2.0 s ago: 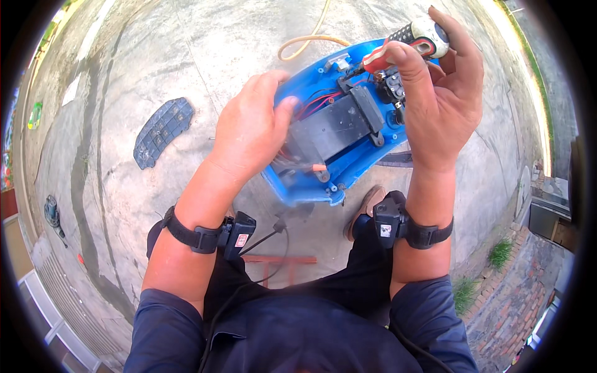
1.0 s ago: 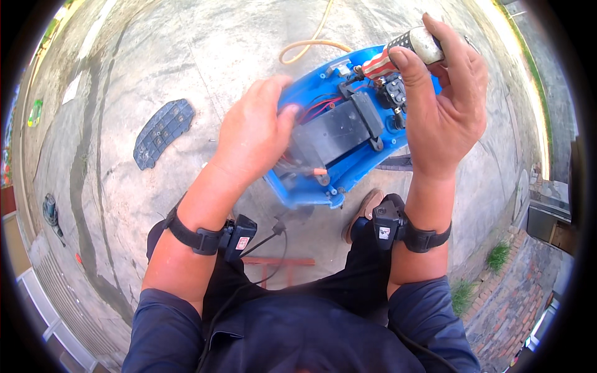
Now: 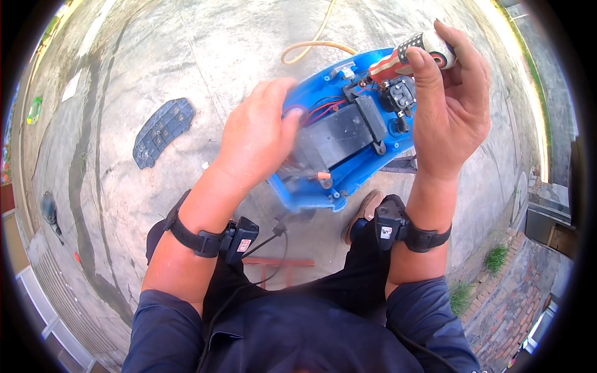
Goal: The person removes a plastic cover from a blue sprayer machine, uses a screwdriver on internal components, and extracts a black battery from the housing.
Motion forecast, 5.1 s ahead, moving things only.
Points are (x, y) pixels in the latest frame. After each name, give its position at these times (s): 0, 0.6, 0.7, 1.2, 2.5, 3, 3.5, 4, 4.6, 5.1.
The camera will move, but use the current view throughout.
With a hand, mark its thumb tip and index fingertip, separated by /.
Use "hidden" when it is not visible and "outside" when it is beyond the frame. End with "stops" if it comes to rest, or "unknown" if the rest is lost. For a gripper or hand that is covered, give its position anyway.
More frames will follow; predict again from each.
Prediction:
right hand: (419, 55)/(440, 26) (408, 57)/(434, 20) (409, 56)/(430, 18) (412, 57)/(440, 25) (411, 51)/(436, 17) (413, 53)/(439, 19) (411, 52)/(431, 18) (411, 51)/(437, 18) (411, 51)/(443, 17) (416, 53)/(447, 24)

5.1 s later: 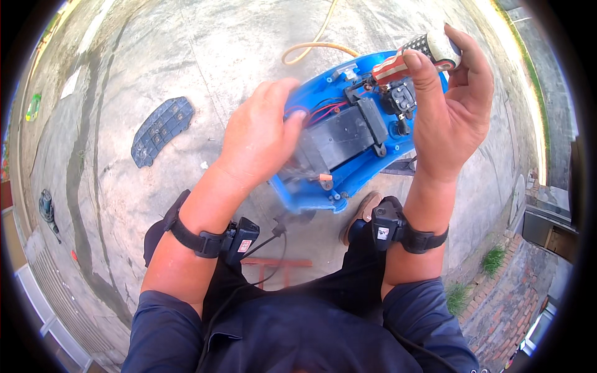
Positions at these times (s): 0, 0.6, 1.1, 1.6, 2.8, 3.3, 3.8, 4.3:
right hand: (420, 58)/(451, 29) (415, 55)/(439, 21) (428, 52)/(453, 23) (426, 55)/(455, 24) (425, 55)/(453, 23) (428, 51)/(451, 20) (432, 50)/(457, 15) (419, 49)/(448, 14)

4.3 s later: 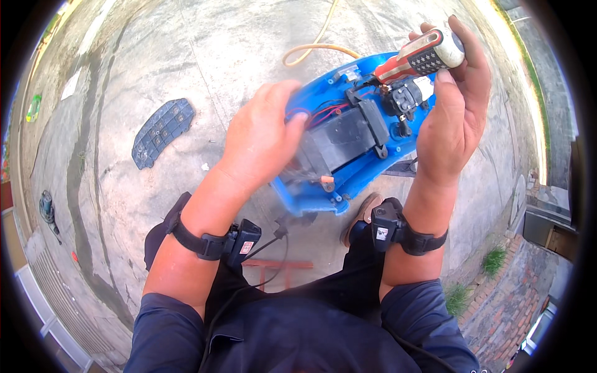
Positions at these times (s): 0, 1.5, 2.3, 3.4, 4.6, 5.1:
flag-patterned screwdriver: (409, 60) (497, 149) (504, 165) (499, 159) (452, 125) (449, 134)
blue backpack sprayer: (344, 135) (356, 122) (357, 120) (359, 122) (349, 124) (349, 124)
left hand: (301, 117)/(295, 88) (332, 81)/(337, 80) (336, 80)/(328, 71) (334, 75)/(324, 67) (251, 98)/(243, 87) (279, 103)/(267, 95)
right hand: (424, 52)/(452, 16) (525, 159)/(534, 139) (524, 175)/(535, 154) (520, 165)/(532, 147) (478, 130)/(496, 106) (468, 133)/(494, 111)

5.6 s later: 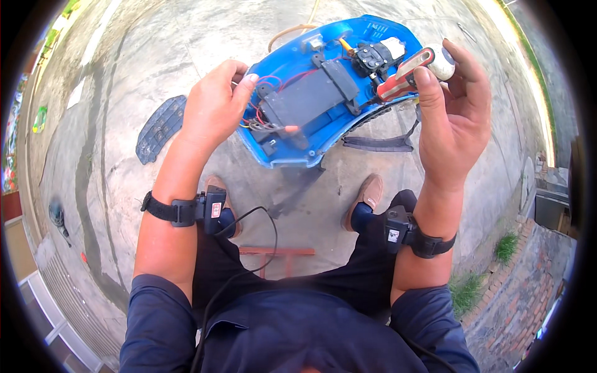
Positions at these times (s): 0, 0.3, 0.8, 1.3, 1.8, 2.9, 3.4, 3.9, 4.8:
right hand: (419, 71)/(444, 42) (418, 72)/(442, 45) (402, 79)/(443, 53) (404, 77)/(432, 48) (409, 72)/(437, 48) (409, 75)/(438, 46) (410, 78)/(431, 40) (421, 81)/(432, 42) (414, 74)/(436, 50)

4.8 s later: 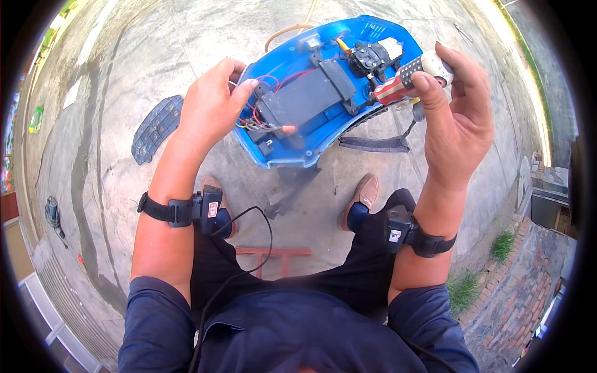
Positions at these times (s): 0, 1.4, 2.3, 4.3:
right hand: (414, 75)/(436, 52) (429, 80)/(439, 48) (434, 75)/(446, 43) (432, 81)/(445, 41)

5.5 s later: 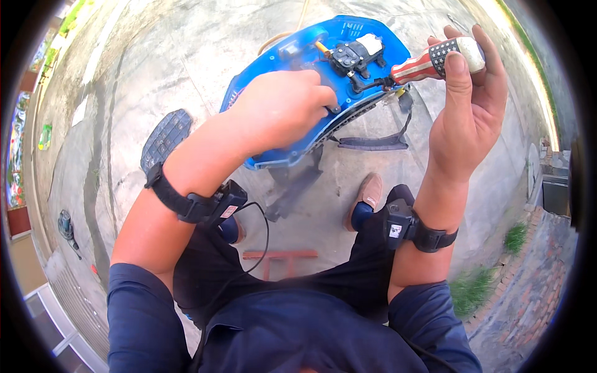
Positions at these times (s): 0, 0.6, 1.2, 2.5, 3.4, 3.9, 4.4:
flag-patterned screwdriver: (427, 65) (455, 74) (456, 78) hidden (438, 70) (393, 62) (346, 84)
black plastic battery bracket: (332, 106) (329, 100) (326, 94) (321, 88) (243, 25) (206, 127) hidden
left hand: (316, 108)/(324, 99) (323, 107)/(317, 108) (311, 79)/(305, 74) (292, 73)/(310, 72) (208, 34)/(217, 21) (197, 94)/(195, 82) (239, 95)/(235, 87)
right hand: (459, 57)/(471, 29) (477, 71)/(496, 48) (481, 73)/(497, 50) unknown

